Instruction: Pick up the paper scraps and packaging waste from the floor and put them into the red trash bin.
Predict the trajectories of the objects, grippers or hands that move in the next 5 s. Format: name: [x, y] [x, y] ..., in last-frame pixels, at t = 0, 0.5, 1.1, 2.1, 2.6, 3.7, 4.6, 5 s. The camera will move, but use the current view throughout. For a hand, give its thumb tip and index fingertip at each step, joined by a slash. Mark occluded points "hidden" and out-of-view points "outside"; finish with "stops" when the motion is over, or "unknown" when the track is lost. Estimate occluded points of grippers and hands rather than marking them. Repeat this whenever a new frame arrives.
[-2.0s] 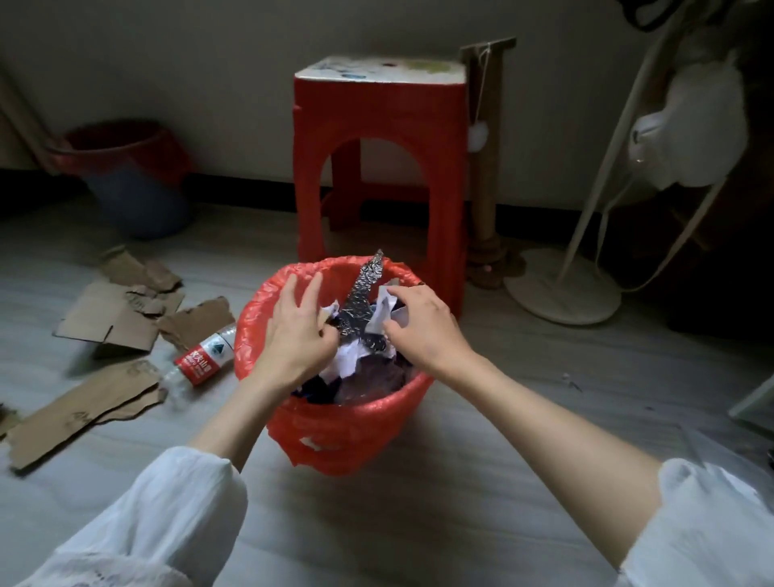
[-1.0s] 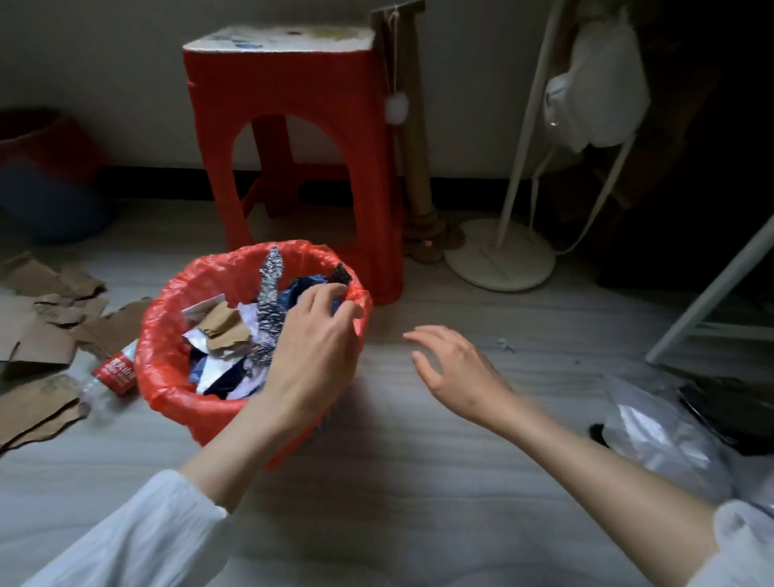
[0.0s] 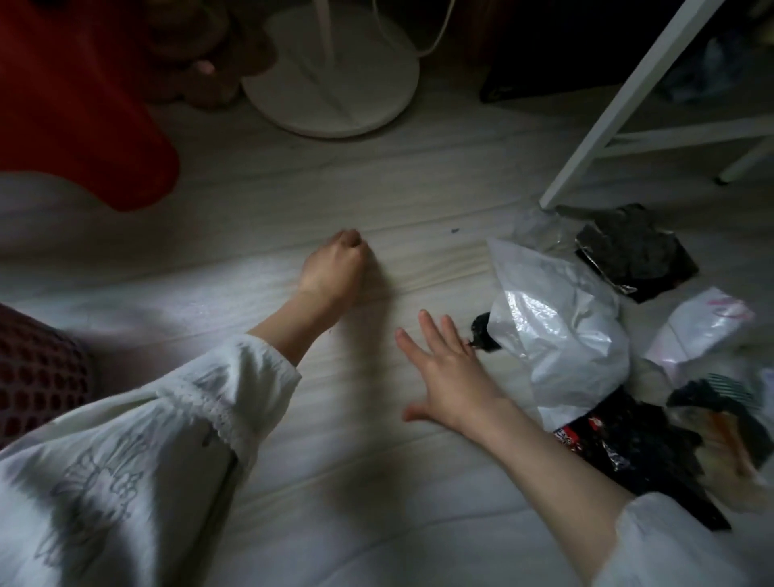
trash bin with red liner: [39, 369] [39, 369] [39, 369] [39, 369] [39, 369] [39, 369] outside outside
tiny white paper scrap: [339, 300] [328, 381] [352, 420] hidden hidden hidden hidden hidden
plain white plastic bag: [562, 329] [562, 329] [537, 302] hidden outside outside outside outside
left hand: [350, 264]/[358, 251] [316, 370]/[327, 361] [335, 395]/[356, 389] unknown
right hand: [399, 410]/[394, 323] [413, 392]/[398, 330] [564, 339]/[564, 296] unknown

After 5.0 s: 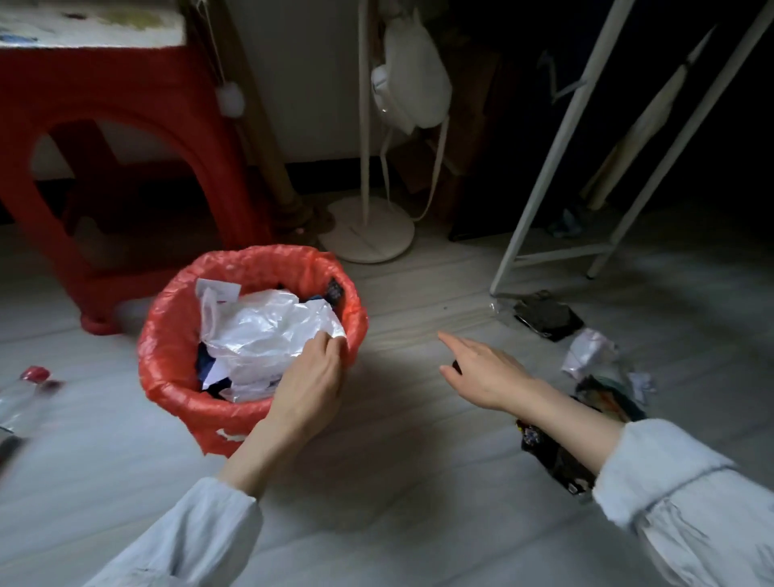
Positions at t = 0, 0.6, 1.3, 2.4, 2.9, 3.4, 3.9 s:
trash bin with red liner: [252, 345] [365, 310] stops
plain white plastic bag: [269, 335] [417, 296] stops
bunch of dark, orange and green-striped wrappers: [605, 402] [605, 402] [592, 413] [559, 316] [375, 227] [375, 280] [334, 308]
left hand: [331, 378]/[335, 363] [488, 339]/[489, 307] [563, 446]/[585, 406] [518, 318]/[533, 295] [328, 250]/[317, 217] [382, 301]/[369, 273] [442, 309]/[445, 270]
right hand: [440, 362]/[437, 326] [570, 375]/[565, 359] [600, 426]/[598, 395] [583, 318]/[580, 305] [413, 235]/[417, 231] [424, 259]/[413, 253] [516, 372]/[508, 363]

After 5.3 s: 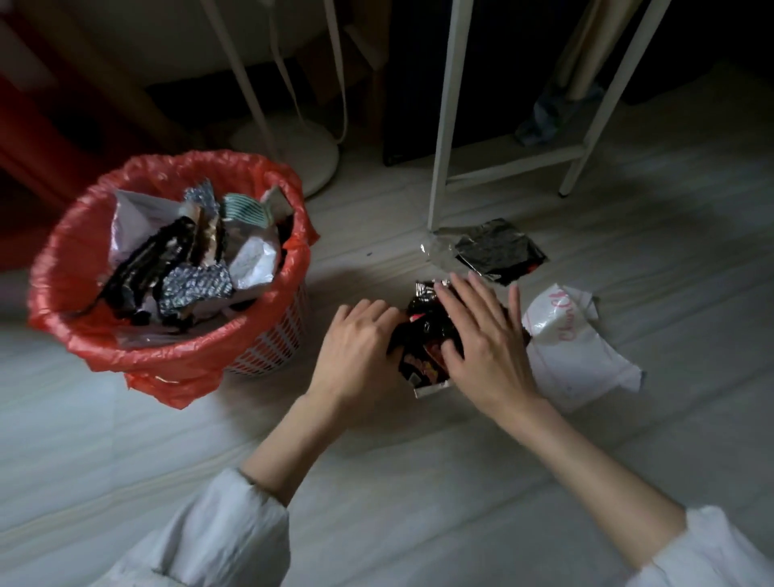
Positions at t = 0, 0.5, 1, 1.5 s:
black and red snack packet: [426, 339] [202, 243] [235, 280] [233, 276]
left hand: [400, 345]/[398, 330] [154, 248]/[174, 209] [261, 313]/[245, 259] [258, 299]/[235, 248]
right hand: [450, 335]/[438, 284] [236, 237]/[225, 177] [256, 251]/[252, 202] [257, 250]/[248, 209]

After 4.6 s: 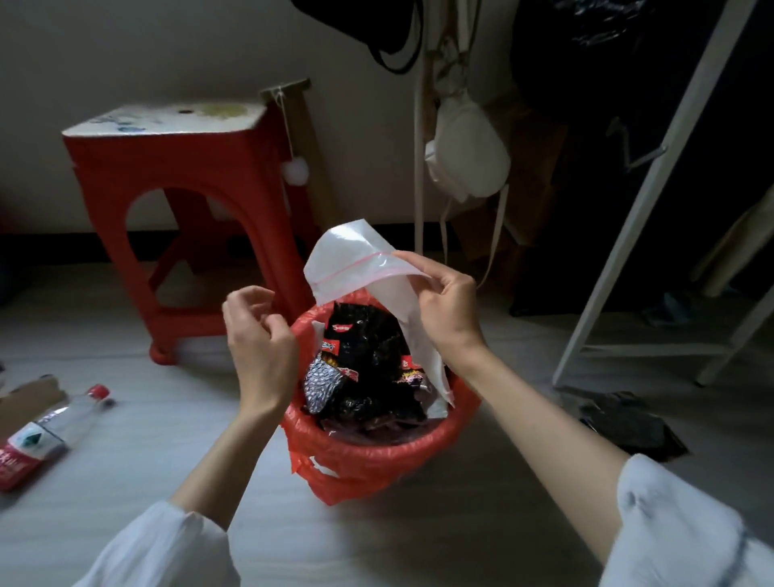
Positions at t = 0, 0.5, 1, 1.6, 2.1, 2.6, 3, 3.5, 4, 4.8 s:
white bag with pink print: [369, 272] [374, 355] [379, 394] [380, 392] [359, 372] stops
silver foil wrapper: [631, 426] [631, 426] [631, 426] [631, 426] [631, 426] [631, 426] [631, 426] [624, 467] [615, 490] [565, 354]
clear plastic scrap: [562, 409] [562, 409] [562, 409] [562, 409] [562, 409] [562, 409] [562, 409] [562, 409] [546, 437] [525, 331]
left hand: [266, 317]/[273, 293] [375, 352]/[373, 326] [409, 420]/[400, 376] [404, 420]/[398, 367] [435, 377]/[432, 344] [552, 446]/[568, 415] [502, 461]/[509, 410] [572, 426]/[579, 395] [541, 445]/[560, 425] [508, 352]/[530, 313]
right hand: [414, 283]/[394, 253] [399, 384]/[403, 349] [437, 380]/[438, 338] [448, 383]/[441, 347] [480, 363]/[475, 326] [604, 419]/[607, 389] [607, 439]/[616, 412] [604, 502]/[603, 498] [607, 541]/[612, 502] [584, 382]/[579, 380]

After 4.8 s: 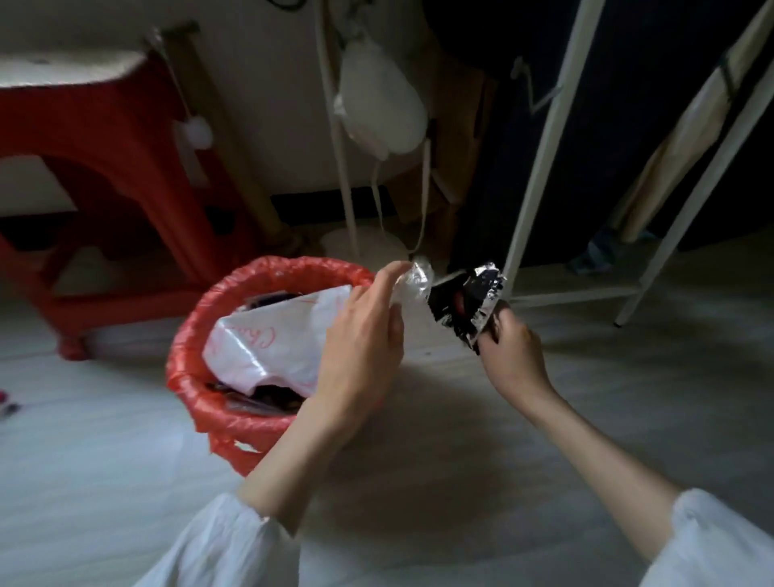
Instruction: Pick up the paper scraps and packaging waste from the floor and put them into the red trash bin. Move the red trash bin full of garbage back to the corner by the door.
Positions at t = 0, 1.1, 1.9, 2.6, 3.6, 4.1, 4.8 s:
trash bin with red liner: [269, 361] [269, 361] [269, 361] [299, 367] hidden hidden hidden
black and red snack packet: [278, 309] [278, 309] [278, 309] [253, 306] hidden hidden hidden
white bag with pink print: [276, 343] [276, 343] [276, 343] [264, 396] hidden hidden hidden
silver foil wrapper: [468, 301] [315, 366] [306, 327] [319, 339] hidden hidden hidden
clear plastic scrap: [414, 280] [278, 368] [246, 336] [231, 352] hidden hidden hidden
left hand: [394, 303]/[409, 259] [286, 402]/[282, 369] [255, 339]/[264, 334] [167, 336]/[182, 350] unknown
right hand: [482, 326]/[478, 325] [328, 397]/[308, 386] [304, 343]/[288, 338] [383, 295]/[386, 288] unknown

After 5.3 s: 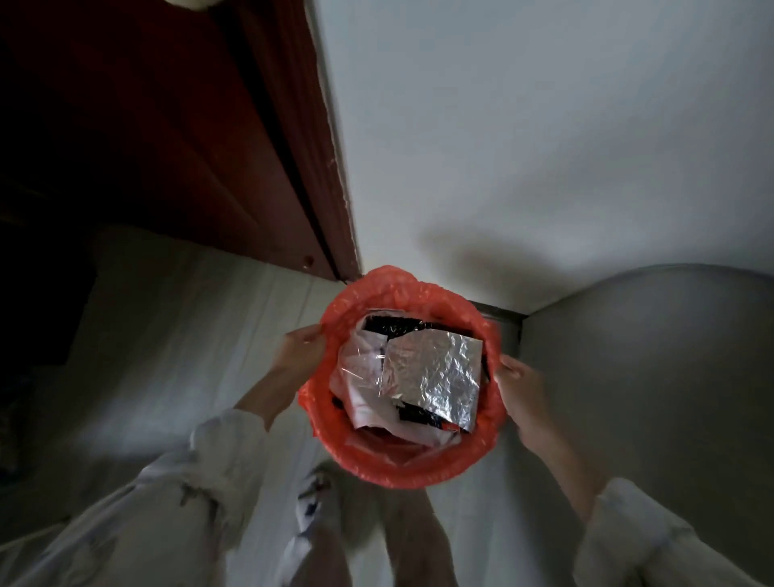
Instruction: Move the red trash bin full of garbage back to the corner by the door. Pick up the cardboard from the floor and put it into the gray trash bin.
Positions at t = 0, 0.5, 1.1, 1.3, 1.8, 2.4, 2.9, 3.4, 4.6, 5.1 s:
trash bin with red liner: [404, 379] [415, 343] [421, 322] [421, 328] [421, 328] hidden hidden hidden hidden hidden
black and red snack packet: [393, 326] [408, 314] [414, 295] [413, 292] hidden hidden hidden hidden hidden hidden
white bag with pink print: [369, 399] [396, 358] [403, 336] [403, 339] [403, 339] hidden hidden hidden hidden hidden
silver foil wrapper: [434, 375] [432, 341] [434, 320] [437, 326] [437, 326] hidden hidden hidden hidden hidden
clear plastic scrap: [365, 363] [391, 334] [399, 313] hidden hidden hidden hidden hidden hidden hidden
left hand: [332, 332]/[344, 333] [380, 317]/[382, 316] [395, 301]/[402, 293] [404, 301]/[404, 290] [33, 280]/[71, 250] unknown
right hand: [492, 359]/[490, 381] [466, 330]/[462, 331] [461, 310]/[467, 305] [440, 317]/[434, 320] [247, 186]/[232, 194] unknown

